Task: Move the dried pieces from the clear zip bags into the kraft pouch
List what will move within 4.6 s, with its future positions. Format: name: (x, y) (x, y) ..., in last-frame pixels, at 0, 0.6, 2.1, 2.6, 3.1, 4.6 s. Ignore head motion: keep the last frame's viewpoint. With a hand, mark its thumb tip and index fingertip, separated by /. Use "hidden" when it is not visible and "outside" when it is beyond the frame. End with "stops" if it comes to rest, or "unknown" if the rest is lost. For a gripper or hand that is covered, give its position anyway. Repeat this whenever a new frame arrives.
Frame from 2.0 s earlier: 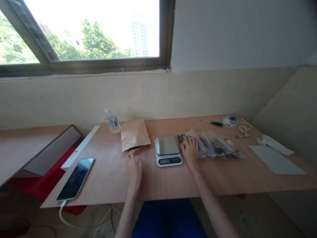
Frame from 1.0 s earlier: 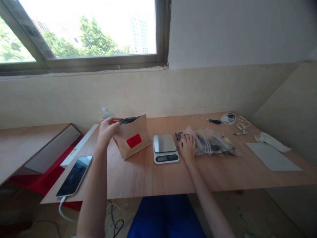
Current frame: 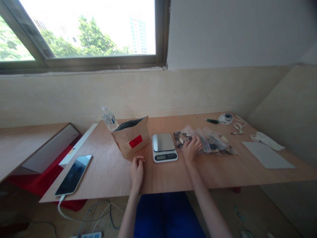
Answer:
clear zip bag: (199, 141) (198, 143) (142, 170) (142, 170) (143, 171) (150, 154)
left hand: (140, 159)/(143, 159) (142, 161)/(144, 161) (140, 164)/(143, 172) (141, 164)/(142, 172) (142, 163)/(144, 174) (141, 165)/(142, 162)
right hand: (189, 142)/(191, 135) (194, 141)/(196, 138) (142, 164)/(141, 156) (141, 167)/(141, 164) (144, 165)/(144, 170) (155, 145)/(159, 147)

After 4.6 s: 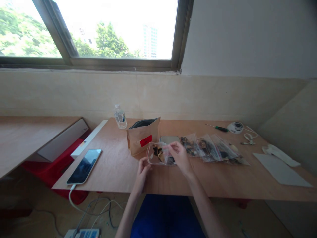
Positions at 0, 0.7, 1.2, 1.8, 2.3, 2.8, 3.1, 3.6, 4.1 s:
clear zip bag: (160, 154) (149, 153) (146, 156) (146, 157) (146, 157) (146, 157) (147, 156) (147, 155) (149, 154)
bunch of dried pieces: hidden hidden hidden hidden (152, 152) (152, 153) (151, 150) (151, 142) (147, 111)
left hand: (150, 165)/(150, 161) (156, 160)/(152, 153) (155, 161)/(150, 152) (155, 162)/(153, 155) (154, 161)/(151, 153) (155, 163)/(152, 154) (154, 160)/(153, 155) stops
right hand: (168, 145)/(170, 148) (154, 147)/(153, 145) unknown

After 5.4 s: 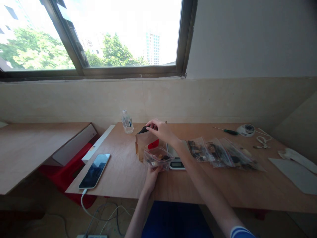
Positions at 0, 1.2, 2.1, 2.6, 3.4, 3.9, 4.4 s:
bunch of dried pieces: hidden hidden (164, 157) (164, 160) (161, 128) (154, 125) (153, 128)
right hand: (147, 128)/(146, 128) (162, 160)/(156, 162) (164, 163)/(159, 161) (163, 167)/(157, 162) (163, 131)/(159, 125) (148, 126)/(147, 119) (151, 128)/(149, 130)

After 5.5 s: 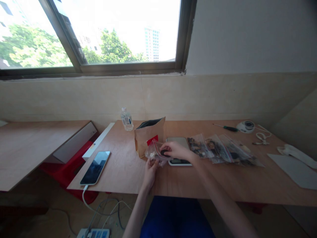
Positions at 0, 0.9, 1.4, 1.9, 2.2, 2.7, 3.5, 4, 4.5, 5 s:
clear zip bag: (156, 154) (156, 153) (156, 152) (157, 152) (157, 153) (158, 154) (160, 155) (167, 158) (160, 166) (162, 175)
bunch of dried pieces: (164, 151) (163, 152) (166, 148) (165, 122) (152, 117) (152, 124) hidden hidden hidden hidden
left hand: (158, 159)/(158, 155) (159, 161)/(157, 155) (160, 161)/(158, 156) (160, 161)/(158, 159) (160, 162)/(159, 157) (161, 162)/(160, 156) (160, 162)/(159, 155) (157, 159)/(160, 154) (151, 150)/(153, 155) (154, 163)/(142, 154)
right hand: (164, 154)/(160, 153) (157, 159)/(156, 155) (162, 152)/(159, 148) (163, 124)/(165, 119) (151, 118)/(151, 113) (152, 125)/(149, 122) (158, 151)/(159, 144) (172, 147)/(169, 146) (165, 156)/(162, 157) (208, 145)/(206, 142)

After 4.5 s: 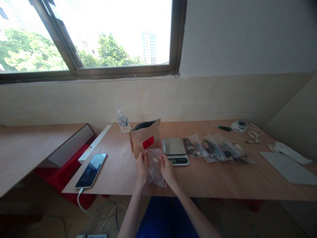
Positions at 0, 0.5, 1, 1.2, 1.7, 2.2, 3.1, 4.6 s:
clear zip bag: (156, 167) (156, 175) (159, 181) (151, 172) (149, 170) stops
clear zip bag: (215, 149) (215, 149) (218, 148) (218, 148) (213, 141) (165, 162) (165, 167) (161, 149)
left hand: (146, 151)/(149, 156) (149, 163)/(138, 155) (161, 182)/(155, 171) (156, 172)/(151, 162) (169, 165)/(171, 160) (169, 163)/(168, 171) (166, 165)/(168, 171) (161, 156)/(160, 153)
right hand: (161, 157)/(158, 158) (202, 144)/(200, 142) (215, 146)/(221, 147) (216, 146)/(216, 148) (213, 143)/(212, 145) (171, 167)/(167, 167) (170, 171)/(167, 173) (169, 142)/(170, 141)

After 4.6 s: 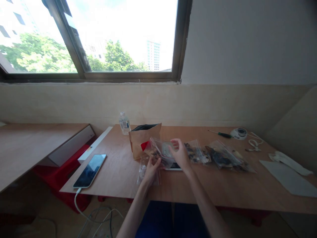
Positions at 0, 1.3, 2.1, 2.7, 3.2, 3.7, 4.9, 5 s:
clear zip bag: (161, 151) (152, 156) (153, 155) (153, 156) (154, 155) (155, 155) (152, 154) (152, 153)
bunch of dried pieces: hidden (154, 153) (154, 148) (154, 152) (155, 147) (151, 120) hidden hidden
left hand: (160, 159)/(159, 156) (155, 161)/(152, 151) (153, 161)/(153, 157) (154, 162)/(153, 154) (151, 160)/(152, 153) (153, 160)/(153, 153) stops
right hand: (169, 145)/(170, 144) (153, 160)/(148, 155) (155, 153)/(148, 148) (153, 157)/(150, 152) (153, 152)/(151, 148) (148, 124)/(148, 120) (159, 159)/(156, 154) (159, 159)/(157, 155)

